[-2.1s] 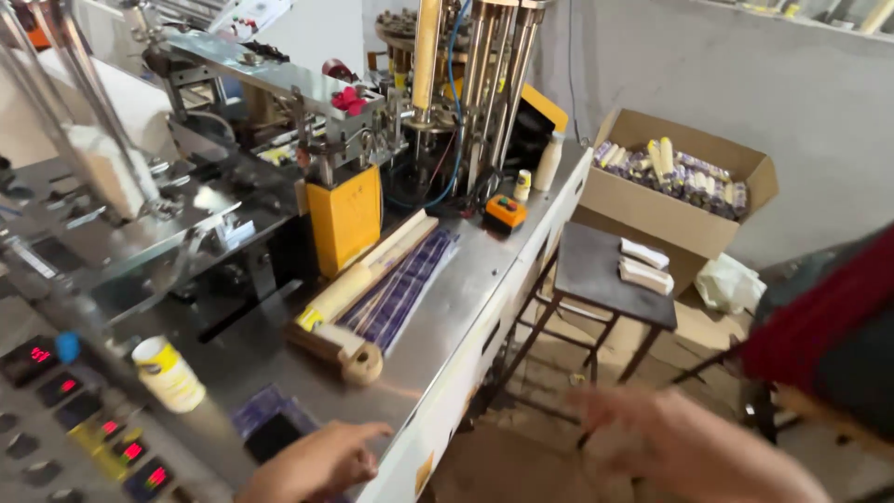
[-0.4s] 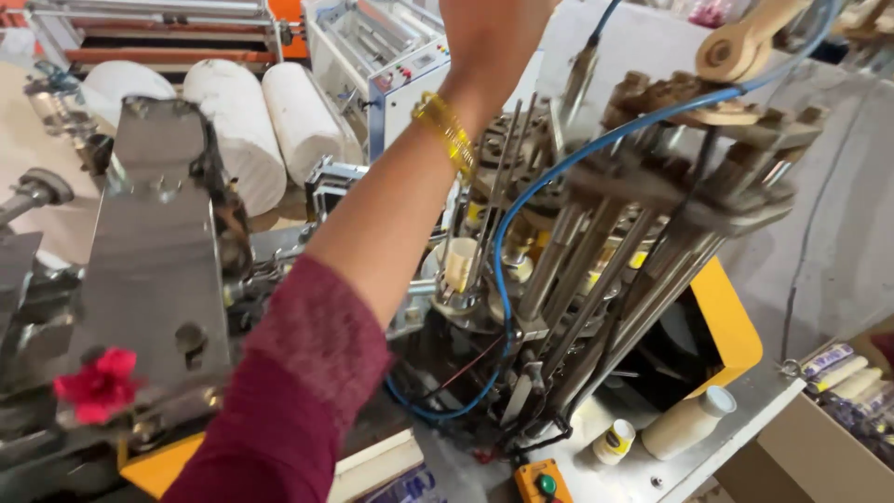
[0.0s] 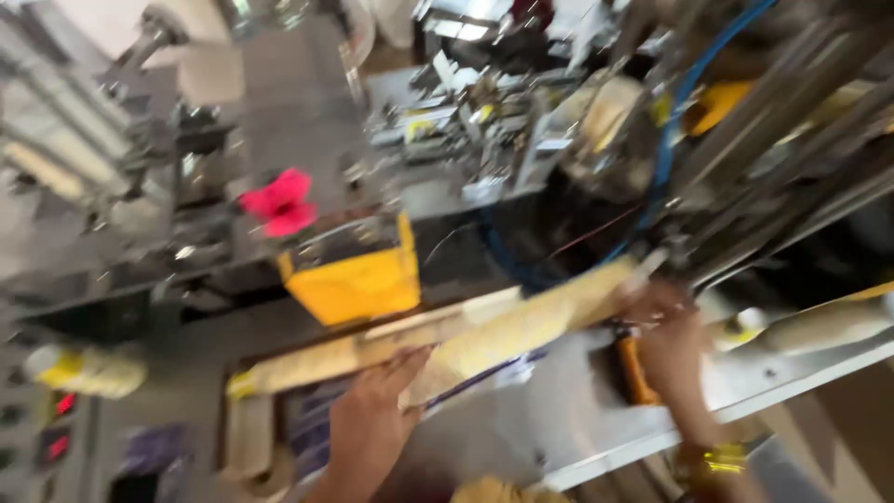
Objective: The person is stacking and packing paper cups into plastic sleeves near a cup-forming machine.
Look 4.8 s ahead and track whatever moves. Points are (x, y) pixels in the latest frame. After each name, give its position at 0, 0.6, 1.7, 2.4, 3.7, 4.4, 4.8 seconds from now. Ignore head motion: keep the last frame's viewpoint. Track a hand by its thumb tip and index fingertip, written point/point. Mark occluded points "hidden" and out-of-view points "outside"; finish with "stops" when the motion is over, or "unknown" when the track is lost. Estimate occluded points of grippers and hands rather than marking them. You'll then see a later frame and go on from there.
long stack of yellow paper cups: (517, 330) (525, 372) stops
left hand: (428, 399)/(429, 340) (419, 475)/(423, 453) outside outside outside outside outside
right hand: (638, 304)/(637, 306) outside/(606, 502) outside outside outside outside outside

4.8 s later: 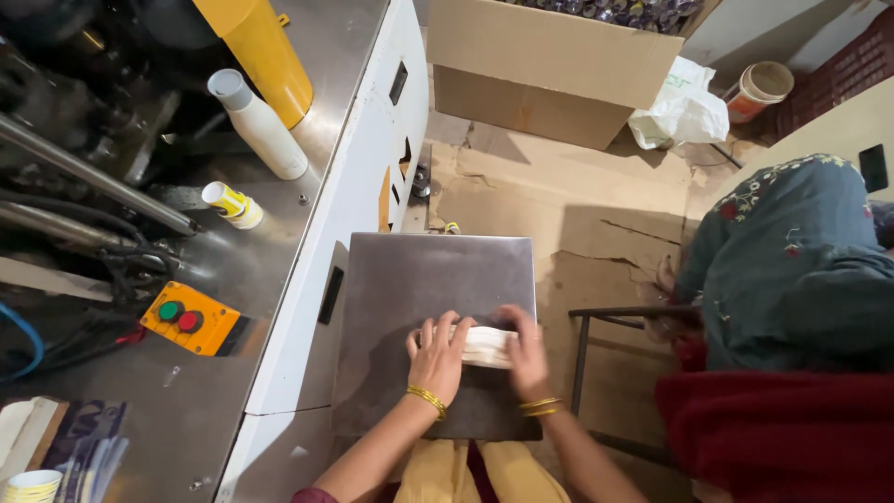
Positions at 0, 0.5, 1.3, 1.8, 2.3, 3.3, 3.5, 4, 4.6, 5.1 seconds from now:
thick stack of white cup blanks: (479, 345) (456, 330) (457, 339) (453, 339) (461, 336) (446, 337) (450, 344) (447, 335) (446, 350) (299, 475)
left hand: (456, 346)/(468, 319) (474, 380)/(455, 319) (436, 344)/(445, 321) (455, 359)/(432, 302) (443, 343)/(454, 308) (435, 356)/(427, 322) (424, 351)/(429, 330) (449, 348)/(430, 314) (451, 371)/(432, 339) outside
right hand: (504, 337)/(508, 309) (477, 352)/(477, 305) (459, 362)/(475, 322) (460, 359)/(470, 324) (456, 363)/(474, 311) (457, 363)/(479, 327) (458, 368)/(472, 330) (455, 353)/(479, 330) (454, 374)/(475, 341) (340, 452)/(340, 401)

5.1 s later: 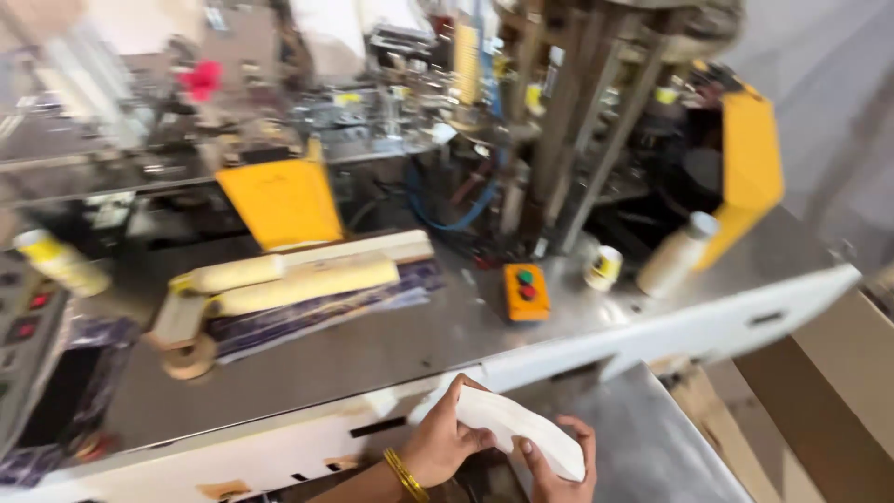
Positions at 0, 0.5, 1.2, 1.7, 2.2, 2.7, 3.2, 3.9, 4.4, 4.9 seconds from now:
thick stack of white cup blanks: (520, 426) (226, 425) (50, 380) (152, 311) (238, 337) (200, 379) (260, 371) (236, 372) (308, 381) (296, 375)
left hand: (498, 438)/(486, 400) (161, 460)/(184, 418) (12, 400)/(22, 367) (89, 328)/(66, 291) (184, 341)/(184, 304) (156, 387)/(200, 357) (150, 484)/(202, 419) (184, 408)/(189, 360) (289, 383)/(295, 367) (264, 383)/(270, 361)
right hand: (529, 447)/(558, 422) (258, 441)/(288, 393) (72, 408)/(101, 384) (161, 376)/(209, 352) (241, 366)/(271, 351) (170, 416)/(246, 359) (253, 372)/(285, 359) (261, 385)/(276, 369) (315, 385)/(330, 352) (304, 389)/(314, 359)

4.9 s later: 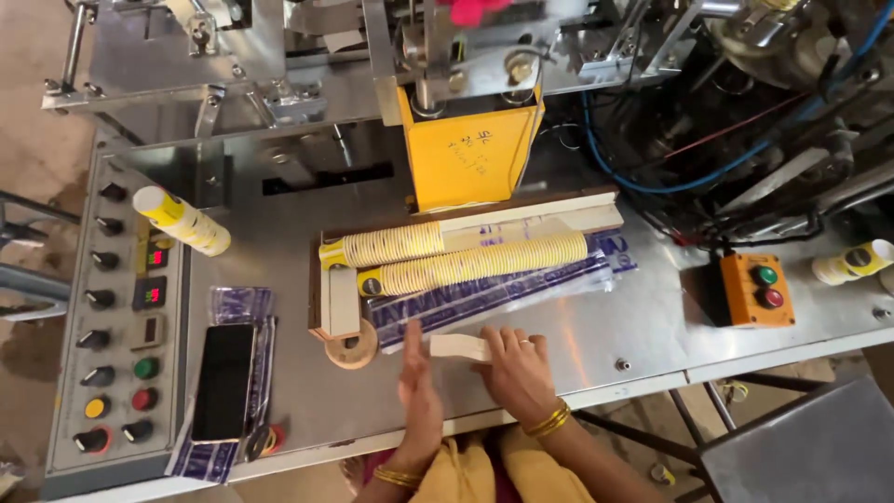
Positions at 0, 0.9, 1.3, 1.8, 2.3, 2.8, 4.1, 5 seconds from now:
thick stack of white cup blanks: (464, 348) (352, 404) (138, 471) outside outside outside outside outside
left hand: (434, 360)/(425, 325) (332, 416)/(323, 377) outside outside outside outside outside outside
right hand: (473, 364)/(484, 331) (378, 413)/(389, 397) (165, 459)/(168, 459) outside outside outside outside outside

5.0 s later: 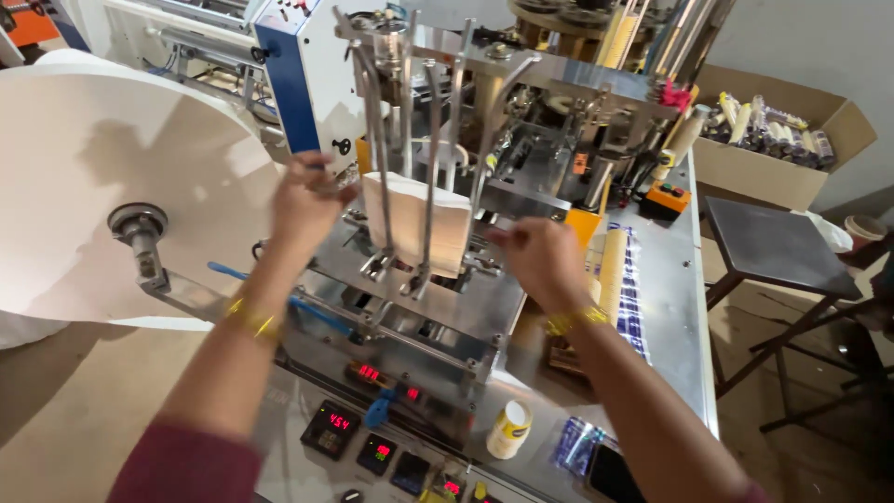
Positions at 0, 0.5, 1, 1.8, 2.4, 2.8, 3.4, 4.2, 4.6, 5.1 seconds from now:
long stack of yellow paper cups: (612, 277) (612, 277) (612, 277) (618, 277) (599, 297) (604, 307) (601, 318) (604, 309) (600, 303) (600, 303)
shorter stack of yellow paper cups: (574, 322) (574, 322) (574, 322) (574, 322) (574, 322) (574, 322) (582, 294) (589, 300) stops
clear plastic sleeve with purple print: (631, 300) (631, 300) (631, 300) (631, 300) (631, 300) (631, 300) (631, 300) (631, 300) (637, 282) (649, 280)

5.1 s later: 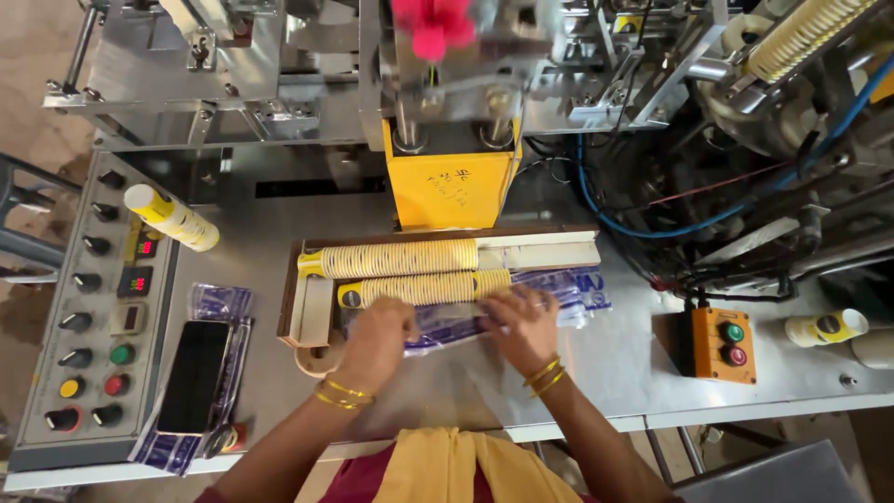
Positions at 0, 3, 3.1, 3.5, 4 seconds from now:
clear plastic sleeve with purple print: (454, 324) hidden (323, 483) outside (388, 489)
left hand: (410, 335)/(409, 332) outside/(293, 495) outside outside outside

